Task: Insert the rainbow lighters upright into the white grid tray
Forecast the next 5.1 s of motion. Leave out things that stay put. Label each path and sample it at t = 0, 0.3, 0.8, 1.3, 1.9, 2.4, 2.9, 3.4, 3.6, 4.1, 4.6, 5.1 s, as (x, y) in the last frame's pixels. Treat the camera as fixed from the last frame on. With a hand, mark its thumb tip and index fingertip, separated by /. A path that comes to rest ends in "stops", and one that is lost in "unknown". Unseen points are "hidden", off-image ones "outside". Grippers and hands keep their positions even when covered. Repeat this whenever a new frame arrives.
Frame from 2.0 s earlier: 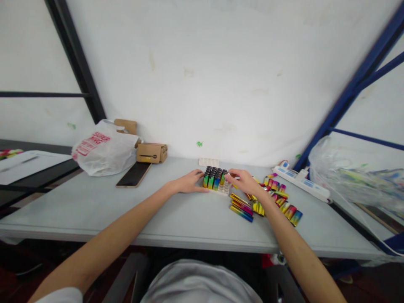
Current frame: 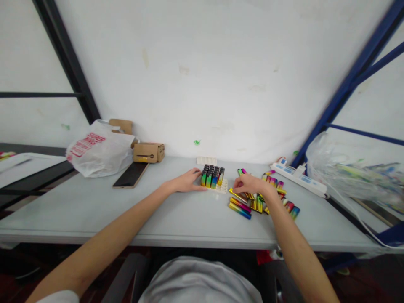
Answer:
gold and silver lighter: (238, 194) (236, 189) (235, 169) (231, 171) (234, 169) (226, 178) (222, 178) stops
magenta and gold lighter: (241, 205) (241, 205) (241, 205) (241, 205) (241, 205) (241, 205) (241, 205) (241, 205) (241, 205) (233, 184) (230, 171) (229, 168)
right hand: (234, 191)/(235, 194) (231, 186)/(232, 185) (233, 166)/(232, 170) (226, 164)/(227, 173) (229, 167)/(235, 175) (223, 168)/(228, 176) (219, 179)/(227, 186) (222, 191)/(229, 193) (232, 203)/(234, 199) (225, 177)/(223, 177) (224, 169)/(228, 172) (226, 166)/(223, 172)

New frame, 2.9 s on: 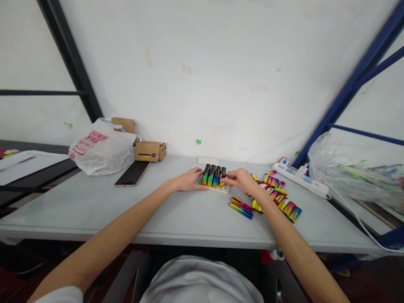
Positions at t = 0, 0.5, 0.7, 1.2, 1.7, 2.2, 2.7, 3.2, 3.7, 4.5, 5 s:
magenta and gold lighter: (242, 205) (242, 205) (242, 204) (235, 184) (232, 170) (230, 167) (234, 167) (232, 173) (232, 171) (222, 181) (221, 181)
right hand: (220, 179)/(228, 185) (223, 191)/(230, 192) (233, 203)/(235, 199) (226, 177)/(225, 177) (225, 169)/(230, 171) (228, 165)/(224, 172) (226, 166)/(225, 171) (229, 164)/(235, 178) (230, 160)/(226, 175) (218, 175)/(226, 176) (218, 179)/(226, 180)

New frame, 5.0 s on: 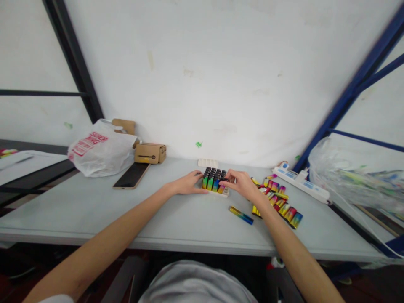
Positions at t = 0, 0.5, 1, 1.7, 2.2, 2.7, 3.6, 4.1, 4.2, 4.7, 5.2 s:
blue and gold lighter: (241, 215) (241, 215) (241, 215) (239, 172) (240, 174) (235, 175) (226, 177) stops
magenta and gold lighter: hidden hidden (246, 177) (246, 177) (246, 177) (246, 177) (246, 177) (243, 177) (243, 177) (241, 173) (240, 170)
right hand: (218, 182)/(226, 183) (223, 177)/(226, 175) (247, 220)/(246, 217) (237, 160)/(235, 164) (231, 167)/(233, 177) unknown

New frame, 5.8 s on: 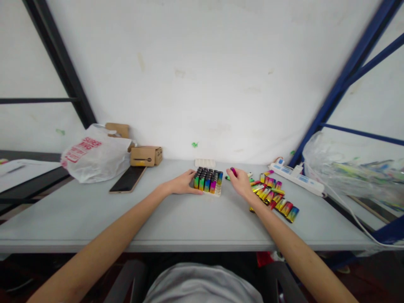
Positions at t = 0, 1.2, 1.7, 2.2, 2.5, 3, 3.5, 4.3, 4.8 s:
magenta and gold lighter: (234, 173) (221, 181) stops
red and gold lighter: hidden hidden hidden hidden hidden (265, 178) (264, 177) (241, 167) (237, 174)
right hand: (226, 168)/(232, 178) (218, 179)/(225, 187) (220, 179)/(223, 184) (220, 181)/(225, 185) (219, 185)/(222, 186) (261, 173)/(263, 172) (259, 179)/(262, 176) (236, 168)/(237, 165) (228, 172)/(237, 180)

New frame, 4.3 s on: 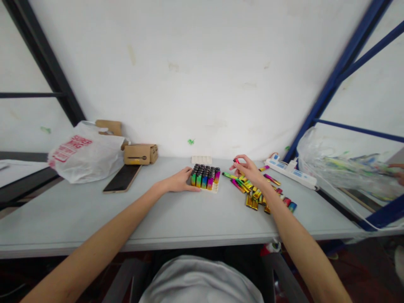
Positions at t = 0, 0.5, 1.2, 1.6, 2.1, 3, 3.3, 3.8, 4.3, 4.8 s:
red and gold lighter: (238, 163) (235, 171) (226, 174) (220, 181) (217, 181) stops
green and gold lighter: (230, 176) (230, 176) hidden hidden hidden (230, 177) (231, 166) (231, 165) (232, 170) (227, 172)
right hand: (233, 164)/(234, 161) (225, 169)/(235, 176) (220, 171)/(224, 179) (218, 173)/(225, 181) (215, 179)/(221, 183) (230, 179)/(230, 176) (231, 168)/(229, 172) (228, 164)/(226, 162) (230, 163)/(235, 175) (226, 161)/(224, 176)

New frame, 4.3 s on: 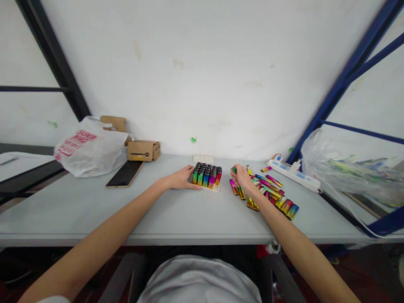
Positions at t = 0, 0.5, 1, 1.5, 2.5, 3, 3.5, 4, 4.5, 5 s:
green and gold lighter: (234, 170) (229, 171) (221, 177) (219, 180) stops
magenta and gold lighter: (234, 187) (234, 187) (234, 187) (234, 187) (234, 187) (233, 181) (233, 170) (232, 165) (237, 168) (234, 168)
right hand: (232, 162)/(237, 174) (228, 161)/(225, 175) (220, 170)/(223, 170) (217, 175)/(223, 175) (229, 179)/(231, 177) (228, 171)/(228, 172) (224, 169)/(226, 168) (226, 165)/(226, 164) (229, 163)/(238, 174) (227, 164)/(232, 173)

